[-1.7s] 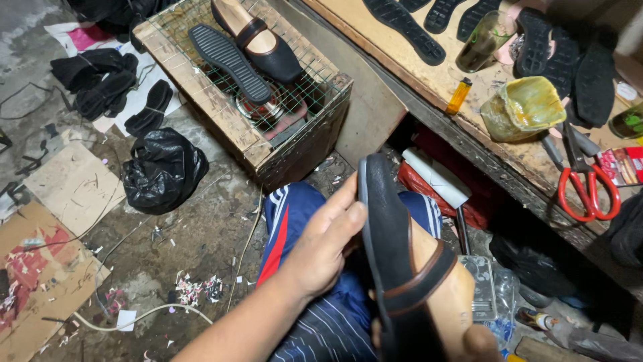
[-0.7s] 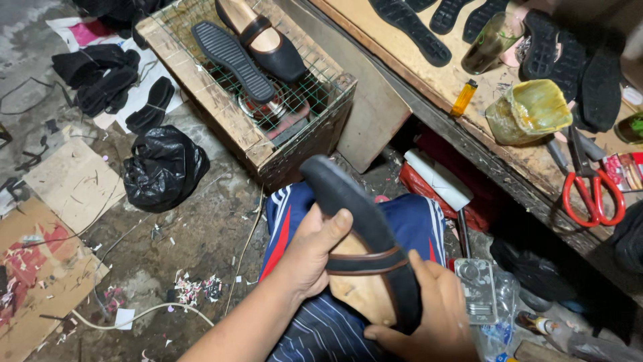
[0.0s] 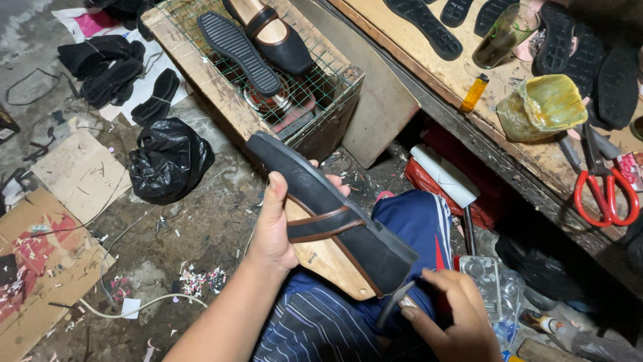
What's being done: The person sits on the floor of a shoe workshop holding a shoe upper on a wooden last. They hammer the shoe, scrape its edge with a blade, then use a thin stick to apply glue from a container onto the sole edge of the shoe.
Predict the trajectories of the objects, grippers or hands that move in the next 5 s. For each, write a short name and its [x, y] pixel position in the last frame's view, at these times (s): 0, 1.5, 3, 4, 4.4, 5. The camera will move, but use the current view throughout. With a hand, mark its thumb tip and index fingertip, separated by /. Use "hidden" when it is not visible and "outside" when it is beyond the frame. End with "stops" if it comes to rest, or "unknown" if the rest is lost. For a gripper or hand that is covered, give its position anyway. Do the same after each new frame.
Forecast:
black strap shoe on wooden last: [332, 221] [378, 225] [381, 222] [387, 213] [443, 166] [432, 180]
hammer with wooden handle: [404, 302] [456, 291] [516, 291] [495, 252] [552, 185] [567, 220]
left hand: [271, 176]/[317, 168] [394, 268]/[370, 185] [414, 276]/[437, 232] [430, 270]/[448, 243] [462, 192]/[458, 140] [472, 209]/[472, 156]
right hand: [409, 316]/[430, 274] [435, 289]/[446, 248] [450, 286]/[475, 283] [445, 275]/[473, 268] [486, 191]/[499, 192] [484, 224]/[521, 227]

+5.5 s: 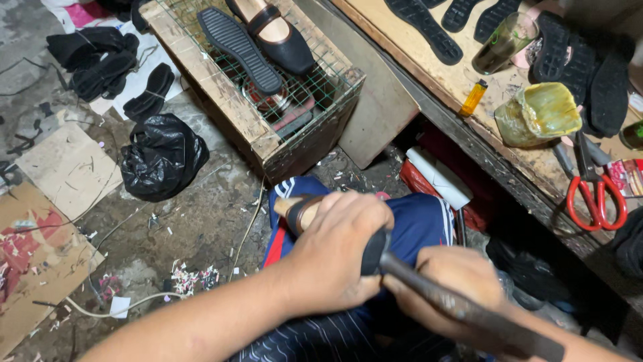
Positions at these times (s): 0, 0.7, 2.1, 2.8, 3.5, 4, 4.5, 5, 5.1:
black strap shoe on wooden last: [337, 229] [328, 268] [317, 266] [328, 283] [332, 288] [333, 286] [337, 289] stops
hammer with wooden handle: [462, 307] [433, 249] [422, 256] [396, 285] [405, 287] [410, 292] [404, 297] [402, 293] [401, 299]
left hand: [384, 268]/[388, 224] [331, 186]/[353, 200] [321, 181]/[334, 198] [340, 198]/[343, 225] [343, 205]/[347, 231] [347, 202]/[350, 230] [354, 205]/[354, 231] [356, 202]/[356, 229] [353, 199]/[355, 227]
right hand: [393, 283]/[424, 290] [410, 256]/[422, 214] [389, 260]/[415, 204] [370, 286]/[376, 247] [378, 290]/[382, 252] [381, 288]/[388, 249] [378, 294]/[389, 257] stops

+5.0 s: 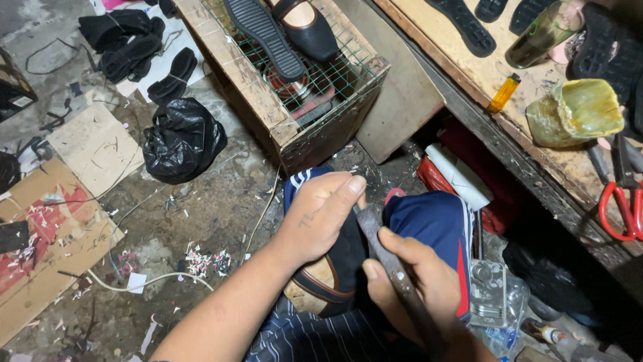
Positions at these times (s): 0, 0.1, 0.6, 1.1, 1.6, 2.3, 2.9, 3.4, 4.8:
black strap shoe on wooden last: [334, 266] [334, 266] [333, 268] [313, 260] [323, 262] [339, 223] [339, 229] [339, 237] [325, 211]
hammer with wooden handle: [398, 276] [396, 282] [396, 270] [428, 276] [426, 303] hidden hidden hidden hidden
left hand: [356, 181]/[356, 210] [354, 178]/[355, 207] [356, 181]/[358, 207] [318, 176]/[331, 188] [339, 186]/[339, 190] [249, 135]/[264, 145] [248, 148]/[259, 159] [257, 169]/[269, 175] [305, 217]/[321, 189]
right hand: [370, 274]/[388, 239] [370, 273]/[388, 241] [365, 259]/[385, 225] [426, 276]/[441, 239] [422, 311]/[440, 266] [404, 286]/[414, 236] [404, 283]/[414, 232] [394, 283]/[418, 228] [388, 256]/[375, 225]

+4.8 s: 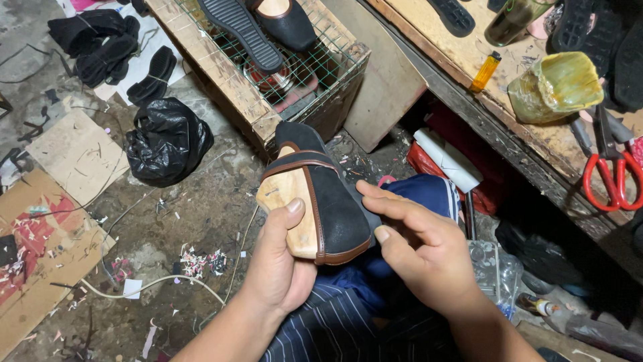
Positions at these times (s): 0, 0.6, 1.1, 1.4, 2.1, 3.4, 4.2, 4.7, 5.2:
black strap shoe on wooden last: [316, 196] [333, 213] [335, 238] [339, 242] [342, 237] [363, 223] [326, 233] [303, 207] [311, 214]
left hand: [297, 203]/[312, 175] [274, 211]/[337, 207] [336, 267]/[317, 195] [356, 267]/[330, 196] [350, 250]/[339, 194] [388, 244]/[347, 194] [338, 233]/[330, 190] [263, 142]/[273, 134] [249, 143]/[272, 145]
right hand: [382, 235]/[368, 206] [366, 260]/[375, 188] [379, 234]/[367, 183] [399, 214]/[367, 189] [391, 226]/[370, 193] [395, 217]/[378, 196] [361, 225]/[359, 189] [367, 227]/[353, 198] [371, 278]/[355, 228]

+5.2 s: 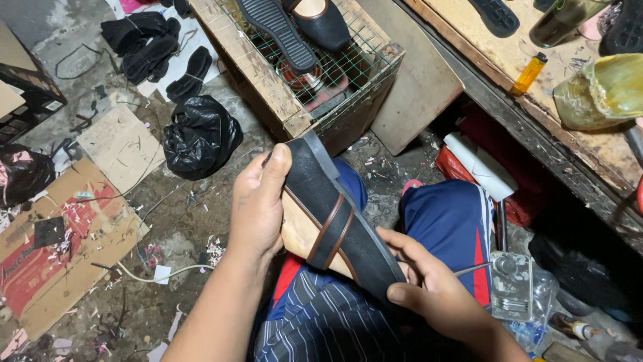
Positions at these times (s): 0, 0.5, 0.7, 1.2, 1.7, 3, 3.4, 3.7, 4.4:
black strap shoe on wooden last: [334, 221] [330, 200] [353, 193] [378, 196] [373, 216] [416, 223] [430, 210] [432, 200] [411, 186]
left hand: [279, 150]/[300, 152] [318, 175]/[306, 145] [374, 219]/[338, 161] [400, 228]/[363, 166] [398, 258]/[366, 183] [388, 250]/[393, 191] [407, 239]/[409, 169] [409, 222]/[421, 159] [390, 204]/[405, 149]
right hand: [391, 290]/[377, 237] [382, 270]/[379, 223] [409, 247]/[401, 207] [425, 221]/[419, 190] [425, 225]/[419, 213] [489, 208]/[471, 188] [506, 194]/[486, 182] [562, 211]/[562, 195] outside

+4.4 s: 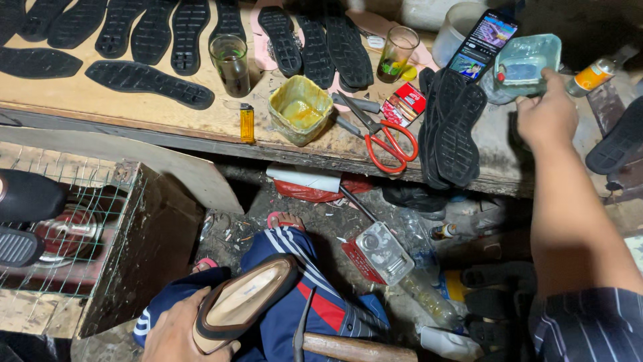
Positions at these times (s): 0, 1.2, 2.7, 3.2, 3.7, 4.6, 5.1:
black strap shoe on wooden last: [245, 300] [247, 302] outside stops
light blue plastic glue container: [526, 64] [570, 60] outside outside outside outside [227, 355]
thin glue brush with red tip: [500, 77] [552, 75] [381, 266] [428, 258] [363, 339] [381, 339] [446, 248]
left hand: [232, 347]/[208, 282] [233, 348]/[205, 282] outside/[188, 342] outside/[200, 354] outside/[248, 344] outside/[273, 341] outside/[210, 349]
right hand: [517, 91]/[546, 58] [562, 86]/[574, 77] [371, 329]/[363, 322] [399, 325]/[389, 309] outside/[302, 317] outside/[312, 325] [468, 269]/[440, 261]

